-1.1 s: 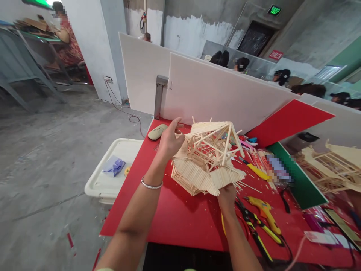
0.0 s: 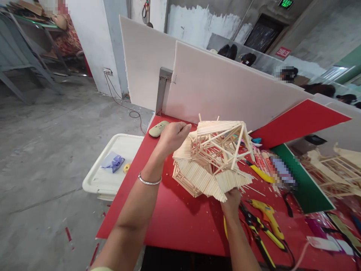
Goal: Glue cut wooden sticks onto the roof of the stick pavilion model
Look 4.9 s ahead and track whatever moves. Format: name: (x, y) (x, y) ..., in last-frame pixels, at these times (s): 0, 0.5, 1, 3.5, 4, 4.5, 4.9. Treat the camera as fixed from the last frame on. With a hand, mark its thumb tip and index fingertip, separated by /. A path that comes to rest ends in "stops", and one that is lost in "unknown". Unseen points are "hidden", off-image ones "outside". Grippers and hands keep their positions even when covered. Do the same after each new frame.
left hand: (190, 125)/(181, 137) (189, 123)/(187, 130) (186, 128)/(185, 133) (237, 229)/(233, 237) (209, 219)/(207, 219) (220, 227)/(226, 229) (204, 200)/(200, 197)

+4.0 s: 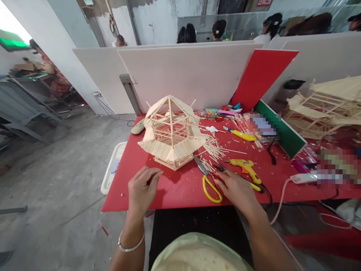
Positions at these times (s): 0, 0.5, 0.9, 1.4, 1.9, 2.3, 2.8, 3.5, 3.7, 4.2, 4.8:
wooden stick pavilion model: (171, 133) (171, 133) (171, 133) (171, 133) (171, 133) (171, 133) (165, 128) (174, 135) stops
short wooden stick: hidden hidden hidden hidden hidden hidden hidden (221, 132) (206, 129) (168, 123) (201, 157)
left hand: (159, 173)/(160, 175) (182, 181)/(186, 180) (171, 167)/(170, 166) (171, 169)/(169, 162) (164, 168)/(164, 170) (164, 165)/(160, 162) (152, 153)/(152, 151) (169, 167)/(166, 163) (150, 169)/(147, 169) (167, 127)/(166, 131) (200, 168)/(196, 168)
right hand: (217, 179)/(215, 176) (208, 183)/(207, 174) (205, 177)/(201, 174) (219, 170)/(217, 168) (226, 152)/(225, 151) (182, 162)/(182, 161) (186, 161)/(183, 160) (222, 133)/(220, 135) (205, 134)/(204, 137) (165, 120)/(170, 127) (219, 135)/(217, 139)

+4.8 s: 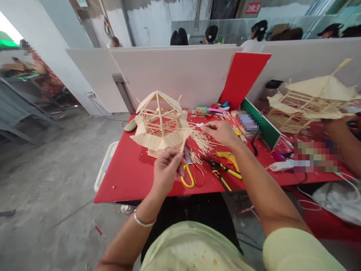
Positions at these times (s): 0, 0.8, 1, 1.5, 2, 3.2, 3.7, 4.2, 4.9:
black and yellow snips: (219, 170) (219, 170) (219, 170) (219, 170) (219, 172) (203, 160) (191, 155) (188, 160) (189, 159)
long wooden stick: hidden (217, 132) (205, 131) (174, 144) (152, 131) (151, 113) (153, 112) (155, 116) (157, 119)
left hand: (182, 153)/(180, 155) (208, 151)/(207, 155) (206, 147)/(205, 145) (176, 157)/(179, 154) (152, 144)/(153, 142) (152, 119)/(152, 126) (154, 118)/(156, 126) (158, 122)/(160, 126) (160, 126)/(161, 126)
right hand: (202, 128)/(202, 132) (222, 138)/(221, 139) (212, 145)/(208, 144) (195, 182)/(197, 176) (224, 184)/(226, 166) (230, 175)/(199, 167) (216, 165)/(181, 157) (203, 171)/(183, 166) (203, 169)/(183, 161)

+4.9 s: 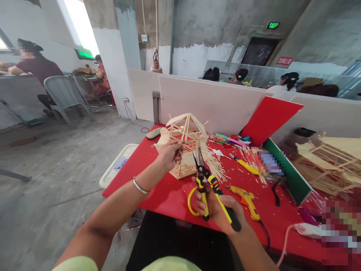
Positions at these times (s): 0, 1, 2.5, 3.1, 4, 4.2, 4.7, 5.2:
black and yellow snips: (206, 182) (207, 185) (211, 186) (209, 191) (210, 198) (211, 199) (213, 205) (221, 207)
long wooden stick: (183, 135) (184, 136) (183, 135) (214, 152) (225, 170) (227, 170) (227, 176) (219, 172)
left hand: (184, 142)/(185, 142) (185, 142)/(186, 144) (185, 143)/(184, 145) (200, 169)/(197, 177) (204, 181)/(202, 191) (207, 183)/(206, 190) (214, 193)/(207, 200) (208, 189)/(205, 191)
right hand: (221, 197)/(200, 182) (219, 198)/(203, 187) (225, 205)/(203, 185) (208, 216)/(211, 177) (205, 222)/(212, 184) (210, 223)/(211, 187) (218, 231)/(214, 192) (220, 234)/(213, 200)

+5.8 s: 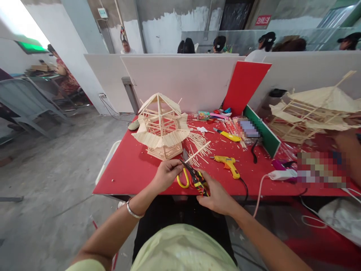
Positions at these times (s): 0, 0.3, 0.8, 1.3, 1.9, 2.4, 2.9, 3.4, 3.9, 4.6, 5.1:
black and yellow snips: (197, 179) (201, 184) (205, 176) (201, 198) (210, 171) stops
scissors with yellow and red handles: (184, 175) (184, 175) (184, 175) (184, 175) (184, 175) (190, 172) (193, 183) (187, 184) (190, 184) stops
long wooden stick: (197, 152) (202, 154) (207, 149) (184, 162) (165, 177) (166, 168) (168, 168) (167, 170) stops
left hand: (186, 165)/(185, 172) (188, 168)/(187, 173) (180, 164)/(180, 164) (183, 163)/(184, 168) (168, 170)/(171, 163) (168, 167)/(170, 164) (172, 168)/(171, 165) (172, 170)/(173, 168) (172, 170)/(172, 170) (170, 171)/(172, 173) (171, 172)/(172, 177)
right hand: (199, 197)/(193, 171) (205, 209)/(190, 184) (205, 194)/(198, 177) (212, 219)/(194, 196) (191, 177)/(193, 165) (193, 178)/(194, 166) (188, 186)/(191, 172) (182, 186)/(184, 172) (184, 188)/(186, 173) (183, 190)/(184, 175) (184, 187)/(184, 176)

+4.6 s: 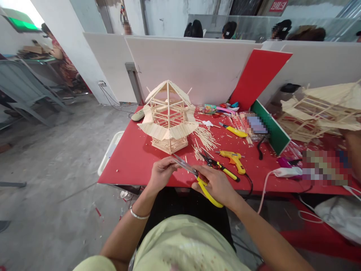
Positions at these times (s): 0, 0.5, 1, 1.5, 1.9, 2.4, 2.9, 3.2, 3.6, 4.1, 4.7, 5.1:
scissors with yellow and red handles: (199, 179) (199, 179) (199, 180) (199, 178) (197, 179) (194, 178) (179, 167) (178, 162) stops
long wooden stick: (174, 163) (175, 164) (175, 164) (176, 165) (174, 164) (171, 162) (141, 135) (151, 102) (158, 101) (166, 97) stops
left hand: (180, 164)/(181, 166) (180, 165)/(180, 170) (179, 164)/(181, 171) (178, 164)/(180, 168) (179, 164)/(178, 166) (174, 162)/(175, 161) (144, 136)/(146, 133) (142, 112)/(143, 109) (152, 109)/(154, 111) (163, 103)/(167, 111) (167, 103)/(168, 115) (167, 104)/(168, 115)
right hand: (192, 183)/(192, 169) (192, 181)/(192, 170) (191, 182)/(190, 168) (192, 177)/(193, 169) (191, 180)/(192, 167) (188, 177)/(190, 171) (183, 169)/(179, 161) (177, 135)/(170, 129) (160, 103)/(153, 96) (172, 91)/(171, 94) (167, 91)/(172, 101) (167, 91)/(171, 100)

